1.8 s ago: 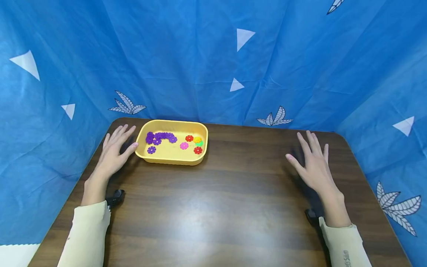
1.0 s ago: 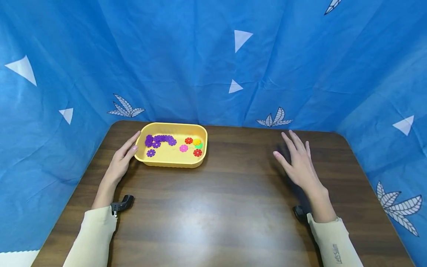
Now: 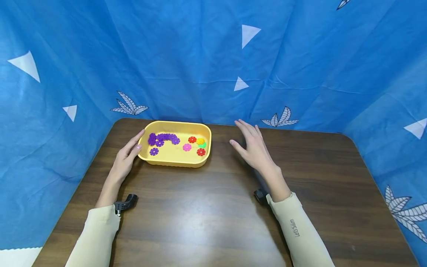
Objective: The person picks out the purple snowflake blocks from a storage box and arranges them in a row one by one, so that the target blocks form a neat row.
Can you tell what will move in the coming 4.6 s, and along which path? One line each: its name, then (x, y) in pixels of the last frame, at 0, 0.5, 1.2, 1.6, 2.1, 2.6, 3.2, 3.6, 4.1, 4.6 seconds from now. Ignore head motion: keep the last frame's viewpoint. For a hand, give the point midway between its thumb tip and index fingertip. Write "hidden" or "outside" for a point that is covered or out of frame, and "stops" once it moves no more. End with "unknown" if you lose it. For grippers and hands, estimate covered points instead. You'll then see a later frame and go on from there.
purple snowflake block: (175, 141) (175, 141) (175, 141) (175, 141) (176, 145) (178, 149) (179, 145) (193, 139) (220, 138) (224, 146)
right hand: (232, 131) (205, 131) (180, 133) (171, 138) (173, 147) (175, 152) (177, 145) (192, 140) (219, 139) (223, 146)

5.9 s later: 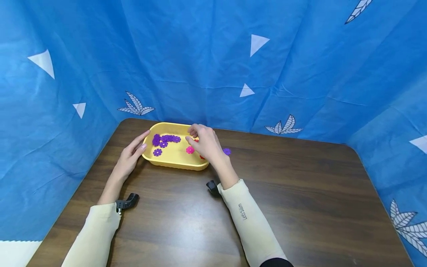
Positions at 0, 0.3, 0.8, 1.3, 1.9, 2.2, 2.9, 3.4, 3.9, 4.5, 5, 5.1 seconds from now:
purple snowflake block: (177, 139) (177, 139) (176, 140) (180, 149) (181, 151) (180, 147) (206, 139) (232, 146) (238, 153) stops
right hand: (186, 136) (174, 138) (172, 146) (177, 150) (178, 151) (178, 148) (205, 140) (232, 146) (237, 154) (236, 146) (217, 132) (210, 130)

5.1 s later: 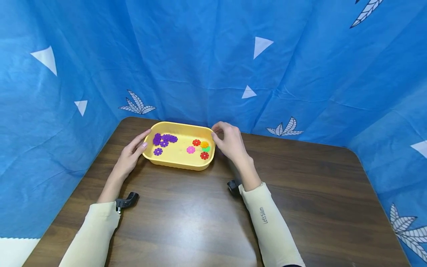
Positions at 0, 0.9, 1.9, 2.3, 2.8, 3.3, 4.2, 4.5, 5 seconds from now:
purple snowflake block: (174, 139) (173, 139) (178, 149) (179, 152) (178, 156) (179, 156) (209, 137) (231, 141) (250, 155)
right hand: (211, 131) (169, 142) (177, 155) (177, 155) (175, 158) (175, 158) (206, 137) (230, 139) (249, 152)

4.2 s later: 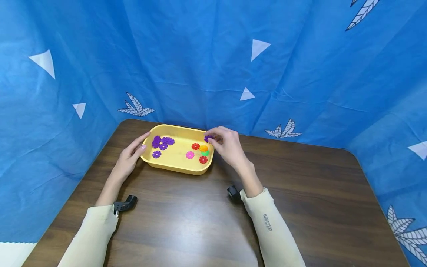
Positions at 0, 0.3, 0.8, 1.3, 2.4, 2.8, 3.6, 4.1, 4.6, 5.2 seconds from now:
purple snowflake block: (208, 139) (230, 143) (249, 156) stops
purple snowflake block: (157, 154) (157, 154) (157, 154) (157, 154) (157, 154) (157, 154) (156, 154) (165, 156) (175, 158) (176, 158)
right hand: (205, 139) (229, 141) (248, 154) (246, 156) (216, 136) (193, 133) (157, 156) (166, 159) (173, 158) (174, 159)

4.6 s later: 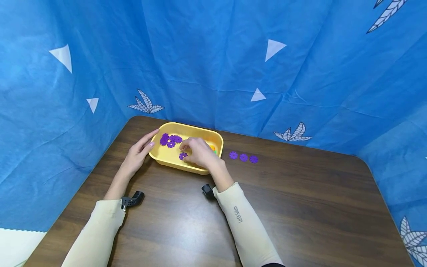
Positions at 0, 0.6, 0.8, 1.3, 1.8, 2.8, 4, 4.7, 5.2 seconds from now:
purple snowflake block: (183, 156) (183, 157) (184, 156) (187, 154) (210, 146) (265, 157) (264, 160) stops
right hand: (180, 156) (182, 158) (182, 157) (185, 154) (209, 144) (266, 155) (266, 155) (245, 140) (213, 132)

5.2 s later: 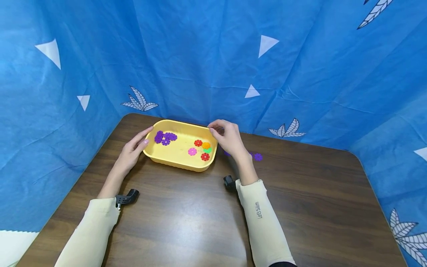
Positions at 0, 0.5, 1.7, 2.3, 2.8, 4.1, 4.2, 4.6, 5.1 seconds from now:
purple snowflake block: (173, 137) (173, 137) (183, 151) (182, 150) (182, 150) (251, 146) (258, 148) (269, 154) (269, 158)
right hand: (208, 128) (176, 138) (179, 153) (178, 152) (177, 150) (250, 142) (256, 144) (269, 149) (268, 154)

